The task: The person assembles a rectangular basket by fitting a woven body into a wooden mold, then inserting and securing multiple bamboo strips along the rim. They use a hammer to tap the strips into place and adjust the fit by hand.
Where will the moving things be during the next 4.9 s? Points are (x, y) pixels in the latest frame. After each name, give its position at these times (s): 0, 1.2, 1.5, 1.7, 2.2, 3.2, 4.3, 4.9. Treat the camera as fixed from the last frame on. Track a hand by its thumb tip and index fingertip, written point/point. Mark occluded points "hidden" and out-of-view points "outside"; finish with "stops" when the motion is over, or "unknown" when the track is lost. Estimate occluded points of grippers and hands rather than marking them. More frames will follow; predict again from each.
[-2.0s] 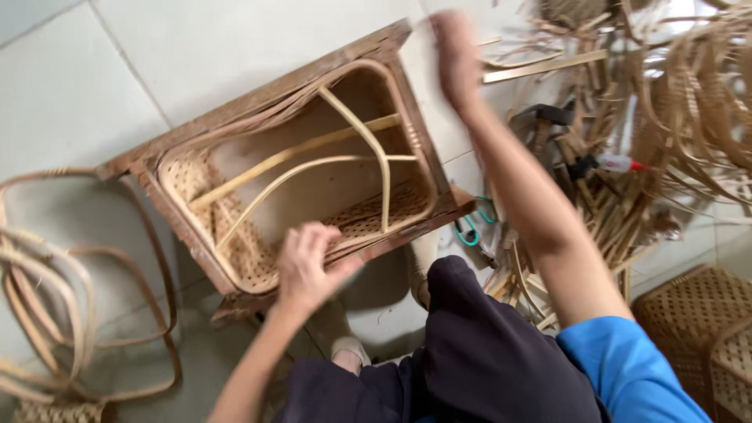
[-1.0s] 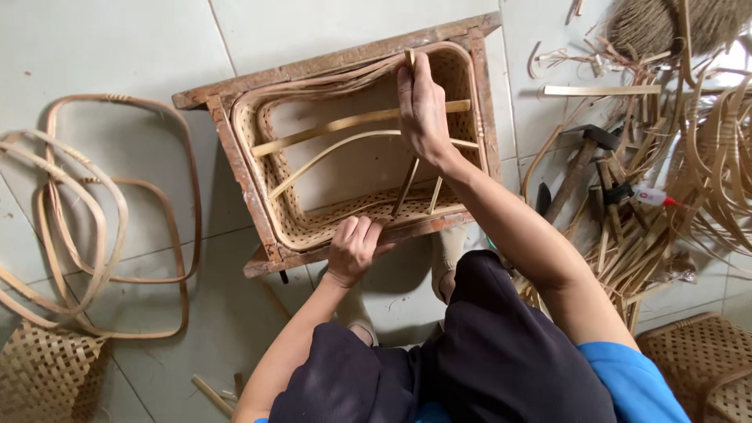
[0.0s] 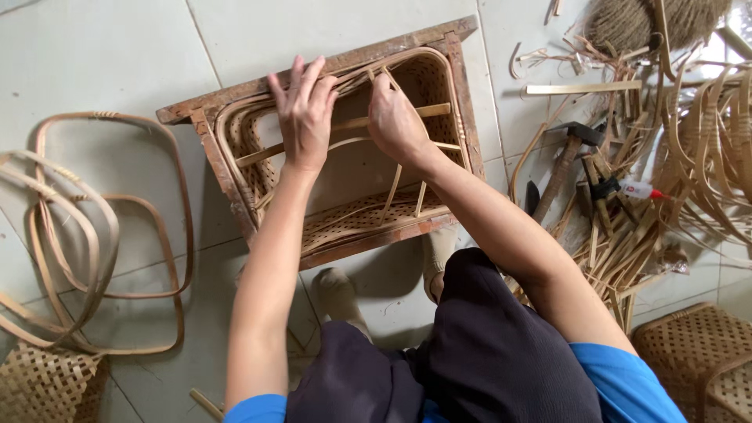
pale flat bamboo strip: (583, 88) (583, 88) (583, 88) (583, 88) (608, 79) (361, 170) (379, 156) (385, 151)
left hand: (333, 90)/(333, 82) (317, 85)/(320, 81) (314, 85)/(321, 81) (312, 79)/(321, 77) (331, 86)/(325, 83) (370, 257)/(346, 242) (325, 82)/(325, 81) (294, 109)/(295, 105)
right hand: (376, 96)/(382, 96) (347, 74)/(333, 38) (343, 76)/(336, 41) (343, 77)/(335, 47) (547, 95)/(544, 76) (353, 84)/(348, 87) (355, 107)/(359, 99) (413, 108)/(393, 94)

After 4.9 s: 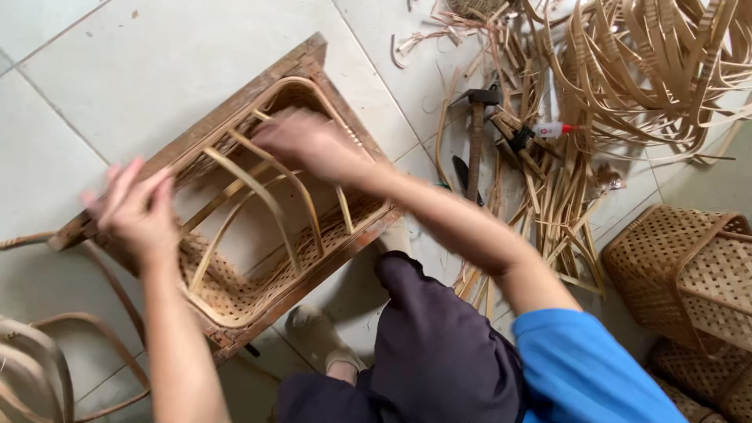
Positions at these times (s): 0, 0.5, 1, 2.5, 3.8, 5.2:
claw hammer with wooden handle: (476, 135) (476, 135) (476, 135) (476, 135) (487, 119) (237, 129)
light tan bamboo strip: hidden (440, 100) (255, 190) (273, 203) (241, 202) (241, 202)
left hand: (165, 176)/(163, 173) (151, 177)/(143, 172) (158, 163)/(151, 166) (157, 170)/(152, 170) (139, 242)/(113, 226) (149, 184)/(163, 142)
right hand: (279, 140)/(253, 133) (434, 100)/(439, 95) (198, 114)/(186, 119) (224, 175)/(225, 165) (476, 144)/(487, 134) (290, 149)/(251, 121)

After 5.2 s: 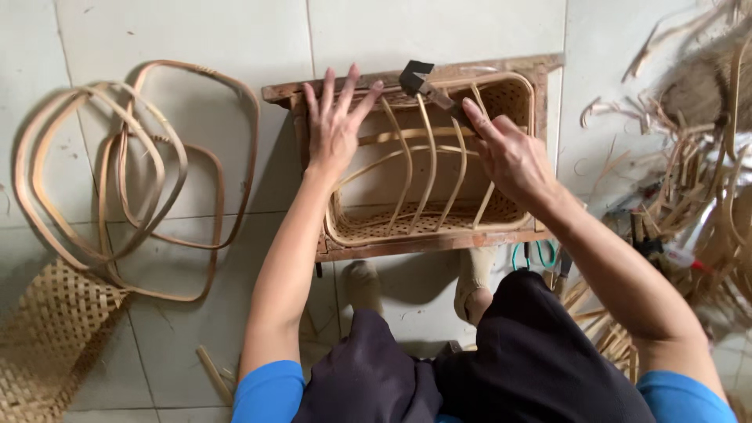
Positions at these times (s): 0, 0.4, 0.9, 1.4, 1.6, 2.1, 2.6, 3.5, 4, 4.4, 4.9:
claw hammer with wooden handle: (447, 103) (564, 109) (569, 170) (551, 248) (507, 268) (426, 276) (363, 242) (353, 106) (465, 136) (452, 259) (483, 261)
left hand: (337, 108)/(381, 83) (344, 109)/(383, 79) (327, 217)/(305, 190) (327, 226)/(313, 192) (327, 228)/(311, 190) (318, 213)/(307, 192) (279, 202)/(303, 192) (329, 218)/(311, 188) (375, 265)/(374, 240) (372, 256)/(387, 239) (366, 254)/(395, 238)
right hand: (478, 141)/(470, 103) (560, 148)/(574, 109) (569, 209)/(584, 179) (553, 277)/(561, 249) (532, 296)/(527, 264) (475, 287)/(440, 264) (415, 249)/(378, 229) (386, 134)/(370, 101) (490, 174)/(488, 140) (491, 285)/(468, 257) (509, 300)/(499, 260)

